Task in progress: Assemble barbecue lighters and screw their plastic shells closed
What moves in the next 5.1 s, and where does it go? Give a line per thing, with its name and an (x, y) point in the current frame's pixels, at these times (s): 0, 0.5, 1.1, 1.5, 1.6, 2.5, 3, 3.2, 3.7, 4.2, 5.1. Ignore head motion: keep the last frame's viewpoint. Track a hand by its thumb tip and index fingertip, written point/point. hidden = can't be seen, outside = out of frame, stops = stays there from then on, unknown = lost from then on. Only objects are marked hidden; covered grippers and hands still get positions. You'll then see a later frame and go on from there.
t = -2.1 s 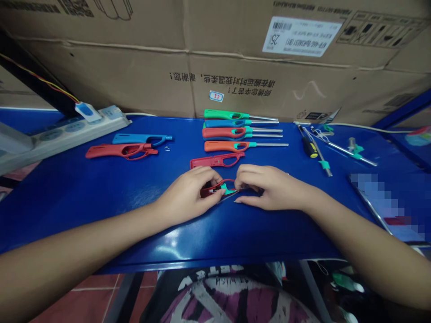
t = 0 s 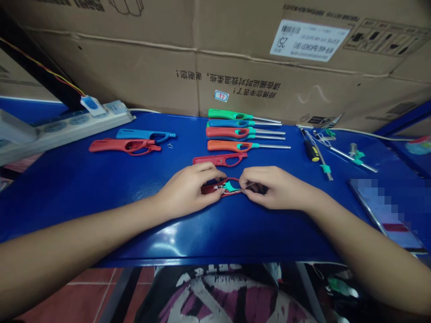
red lighter body with metal nozzle: (231, 188) (232, 187) (233, 185) (234, 183) (236, 183) (241, 182) (242, 182) (242, 182) (242, 182) (242, 182) (237, 181)
small clear gas tank: hidden hidden hidden hidden hidden hidden hidden (330, 134) (328, 131) (332, 129) (233, 181)
left hand: (222, 189)/(227, 180) (225, 189)/(228, 181) (219, 194)/(230, 177) (217, 190)/(228, 177) (219, 190)/(229, 178) (221, 189)/(229, 179) (221, 189)/(231, 178) (221, 189)/(231, 180) (221, 189)/(230, 181) (222, 189)/(232, 182) (230, 190)/(236, 169)
right hand: (249, 191)/(247, 194) (245, 190)/(245, 191) (248, 190)/(246, 189) (247, 191)/(237, 180) (252, 180)/(242, 168) (321, 147)/(318, 138) (321, 144)/(320, 139) (323, 144)/(324, 135) (322, 140)/(327, 125) (326, 133)/(322, 124) (232, 186)/(232, 180)

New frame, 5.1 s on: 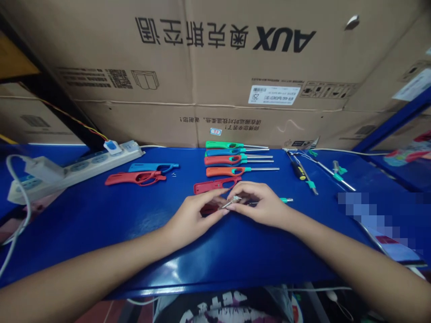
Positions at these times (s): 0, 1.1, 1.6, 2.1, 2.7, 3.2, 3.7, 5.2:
small clear gas tank: (229, 203) (229, 206) (231, 208) (223, 204) (219, 200) (220, 201) (221, 205) (227, 209)
left hand: (227, 211)/(232, 192) (225, 210)/(233, 209) (226, 215)/(232, 210) (224, 208)/(224, 204) (223, 205)/(219, 202) (225, 207)/(222, 202) (225, 209)/(224, 205) (227, 216)/(231, 208)
right hand: (229, 207)/(228, 203) (239, 204)/(231, 202) (242, 210)/(231, 200) (236, 210)/(235, 207) (233, 208)/(237, 205) (236, 209)/(237, 208) (235, 204)/(233, 205) (235, 207)/(239, 217)

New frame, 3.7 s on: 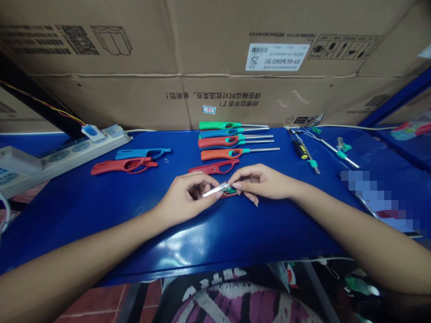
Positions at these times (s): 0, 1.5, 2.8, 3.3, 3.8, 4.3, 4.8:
left hand: (221, 194)/(220, 190) (223, 200)/(227, 192) (224, 196)/(229, 189) (222, 194)/(225, 188) (221, 192)/(222, 187) (223, 194)/(225, 189) (215, 191)/(216, 184)
right hand: (232, 188)/(229, 189) (232, 191)/(237, 201) (228, 191)/(236, 190) (229, 184)/(236, 189) (230, 182)/(231, 184) (228, 186)/(233, 187) (230, 173)/(232, 180)

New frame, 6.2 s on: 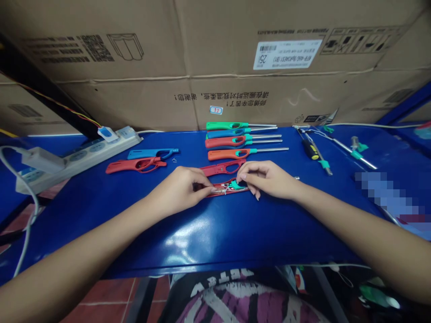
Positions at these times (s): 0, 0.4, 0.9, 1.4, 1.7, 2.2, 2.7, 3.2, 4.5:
left hand: (214, 189)/(217, 192) (213, 193)/(215, 193) (218, 199)/(217, 199) (218, 197)/(217, 197) (219, 196)/(217, 197) (218, 193)/(218, 188) (224, 203)/(241, 193) stops
right hand: (237, 177)/(239, 182) (236, 178)/(239, 182) (237, 177)/(238, 183) (243, 197)/(229, 193) (240, 200)/(229, 196) (253, 181)/(245, 179) (245, 192)/(243, 192) (250, 191)/(246, 193) (248, 195)/(242, 196)

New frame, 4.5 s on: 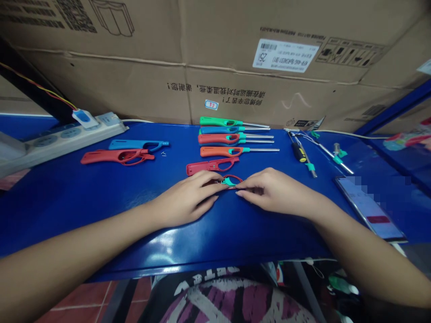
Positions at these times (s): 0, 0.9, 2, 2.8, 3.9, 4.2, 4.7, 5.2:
red plastic shell cover: (211, 166) (211, 166) (211, 166) (223, 171) (221, 188) stops
left hand: (216, 198)/(232, 188) (216, 194)/(229, 190) (217, 196)/(233, 191) (206, 175)/(214, 164) (215, 198)/(214, 188) (215, 199)/(212, 189) (214, 191)/(213, 184) (215, 193)/(216, 189)
right hand: (240, 193)/(232, 194) (237, 193)/(230, 194) (240, 175)/(229, 170) (238, 169)/(242, 169) (234, 197)/(230, 183) (234, 196)/(228, 182) (235, 191)/(232, 185) (235, 193)/(237, 192)

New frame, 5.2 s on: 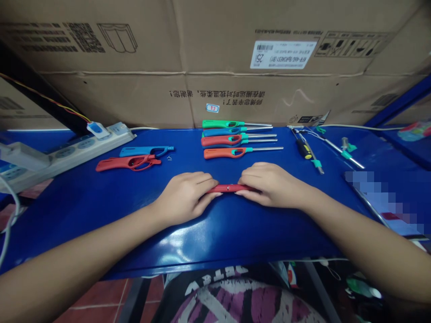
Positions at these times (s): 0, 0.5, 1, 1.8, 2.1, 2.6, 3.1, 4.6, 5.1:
red lighter body with metal nozzle: (236, 188) (243, 179) (239, 175) (232, 199) (235, 192) (235, 181) (232, 172) stops
red plastic shell cover: (225, 187) (230, 177) (228, 174) (220, 199) (224, 192) (222, 182) (220, 175) (214, 175) (216, 177)
left hand: (219, 193)/(220, 189) (218, 188)/(221, 179) (216, 184)/(221, 169) (223, 207)/(218, 201) (222, 203)/(218, 195) (218, 192)/(218, 183) (214, 184)/(220, 173) (219, 180)/(211, 191) (221, 184)/(222, 181)
right hand: (239, 193)/(242, 191) (247, 183)/(248, 181) (244, 177)/(245, 177) (231, 206)/(233, 200) (239, 199)/(237, 193) (246, 183)/(245, 183) (257, 168)/(250, 154) (253, 173)/(244, 170) (251, 173)/(244, 170)

